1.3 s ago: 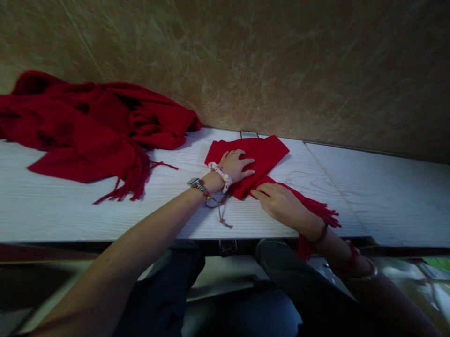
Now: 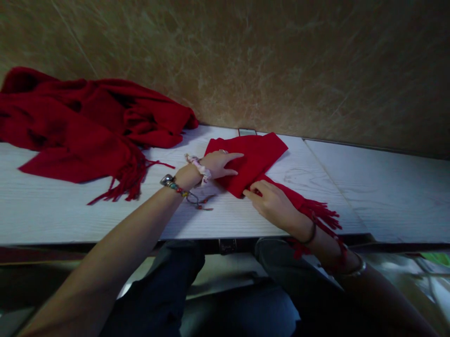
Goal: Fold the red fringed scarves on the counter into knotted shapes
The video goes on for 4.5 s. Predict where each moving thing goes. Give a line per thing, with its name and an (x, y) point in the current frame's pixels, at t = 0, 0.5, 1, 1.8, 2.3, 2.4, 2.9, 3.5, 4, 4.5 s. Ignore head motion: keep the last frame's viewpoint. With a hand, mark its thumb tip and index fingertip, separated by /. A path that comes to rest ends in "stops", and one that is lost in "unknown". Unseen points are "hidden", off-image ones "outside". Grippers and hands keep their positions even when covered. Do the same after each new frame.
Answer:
left hand: (237, 170)/(244, 154) (247, 168)/(246, 162) (246, 182)/(249, 168) (254, 183)/(252, 166) (251, 189)/(249, 165) (251, 189)/(249, 165) (249, 189)/(249, 166) (242, 199)/(250, 176) (228, 185)/(246, 168) (230, 179)/(243, 175)
right hand: (252, 195)/(244, 194) (253, 199)/(246, 197) (282, 144)/(285, 140) (268, 170)/(253, 159) (265, 174)/(254, 162) (264, 174)/(253, 162) (268, 162)/(257, 156) (277, 164)/(270, 161) (283, 160)/(274, 155) (287, 156)/(280, 147)

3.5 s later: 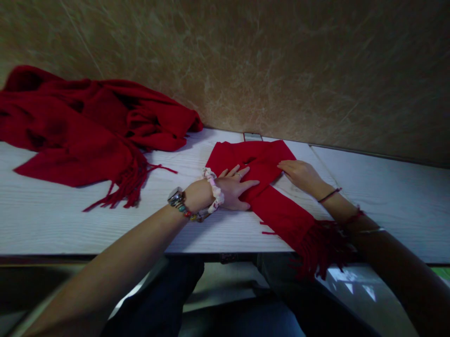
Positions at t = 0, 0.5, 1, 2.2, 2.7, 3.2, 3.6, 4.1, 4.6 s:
folded red fringed scarf: (263, 183) (256, 180) (257, 180) (255, 183) (255, 187) (253, 186) (257, 195) stops
left hand: (247, 209)/(256, 184) (233, 193)/(252, 175) (235, 188)/(249, 182) (239, 164)/(237, 162) (230, 178)/(229, 168) (238, 164)/(240, 160) (251, 195)/(246, 164) (250, 185)/(240, 162) (218, 159)/(214, 155)
right hand: (284, 171)/(276, 167) (290, 167)/(281, 161) (295, 163)/(287, 154) (282, 150)/(280, 151) (281, 154)/(281, 154) (261, 168)/(260, 167) (263, 178)/(259, 167) (265, 185)/(256, 169) (284, 156)/(289, 150)

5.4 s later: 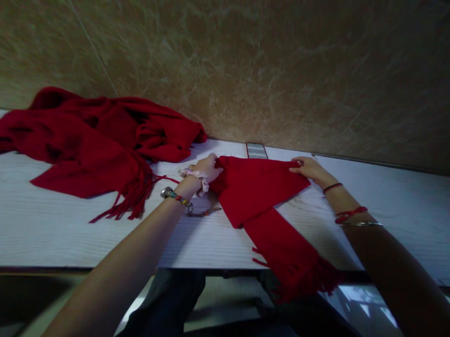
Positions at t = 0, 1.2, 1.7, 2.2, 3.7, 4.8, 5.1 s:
folded red fringed scarf: (262, 206) (261, 206) (261, 205) (262, 206) (263, 198) (259, 193) (255, 204)
right hand: (290, 170)/(289, 162) (257, 187)/(250, 176) (258, 186)/(255, 180) (258, 187)/(254, 173) (242, 226)/(232, 219) (256, 208)/(256, 212) (256, 203)/(254, 205)

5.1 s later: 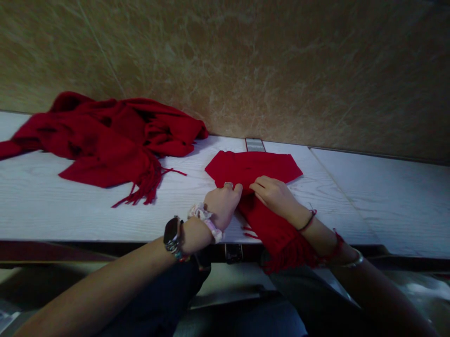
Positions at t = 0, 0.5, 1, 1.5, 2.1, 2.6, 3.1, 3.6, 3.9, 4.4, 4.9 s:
folded red fringed scarf: (253, 191) (249, 190) (253, 182) (263, 187) (328, 187) (325, 175) (317, 174) stops
left hand: (230, 195)/(235, 194) (236, 192)/(235, 179) (229, 214)/(231, 173) (240, 200)/(237, 168) (304, 186)/(300, 167) (299, 178)/(306, 169) (290, 172)/(298, 163) (299, 183)/(303, 183) (300, 180)/(301, 182) (300, 180)/(300, 182) (297, 179)/(303, 179)
right hand: (254, 190)/(252, 193) (254, 196)/(245, 195) (248, 215)/(238, 193) (256, 216)/(250, 188) (328, 203)/(328, 181) (309, 190)/(305, 177) (334, 228)/(333, 233) (311, 195)/(311, 193) (321, 197)/(317, 203) (316, 200)/(311, 205) (321, 187)/(316, 182)

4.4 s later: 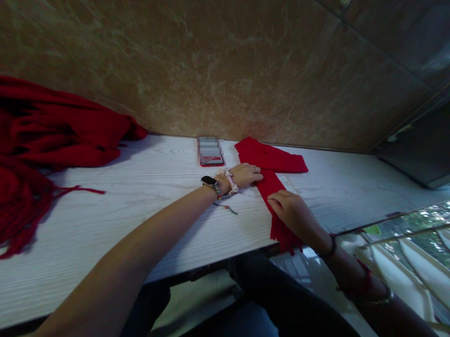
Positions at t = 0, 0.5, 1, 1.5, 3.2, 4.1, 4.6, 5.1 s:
left hand: (256, 180)/(256, 182) (253, 180)/(259, 179) (254, 179)/(262, 170) (251, 165)/(251, 153) (248, 147)/(246, 141) (257, 155)/(256, 155) stops
right hand: (269, 199)/(266, 205) (273, 186)/(269, 181) (263, 202)/(256, 189) unknown

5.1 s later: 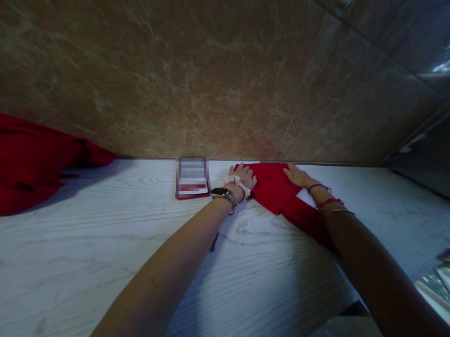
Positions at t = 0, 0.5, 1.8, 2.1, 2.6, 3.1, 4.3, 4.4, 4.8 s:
folded red fringed scarf: (276, 194) (275, 191) (289, 188) (287, 189) (280, 191) (283, 192) (278, 188) stops
left hand: (254, 177)/(251, 175) (253, 173)/(252, 167) (278, 206)/(284, 204) (284, 207)/(285, 200) (270, 207)/(279, 209) (270, 217)/(279, 210) (265, 209)/(271, 199) (266, 209)/(272, 199) (268, 212)/(272, 201)
right hand: (283, 169)/(284, 164) (282, 174)/(287, 167) (299, 197)/(289, 189) (297, 188)/(281, 178) (293, 190)/(280, 181) (293, 200)/(284, 188) (297, 185)/(289, 181) (296, 184)/(288, 182) (297, 186)/(293, 186)

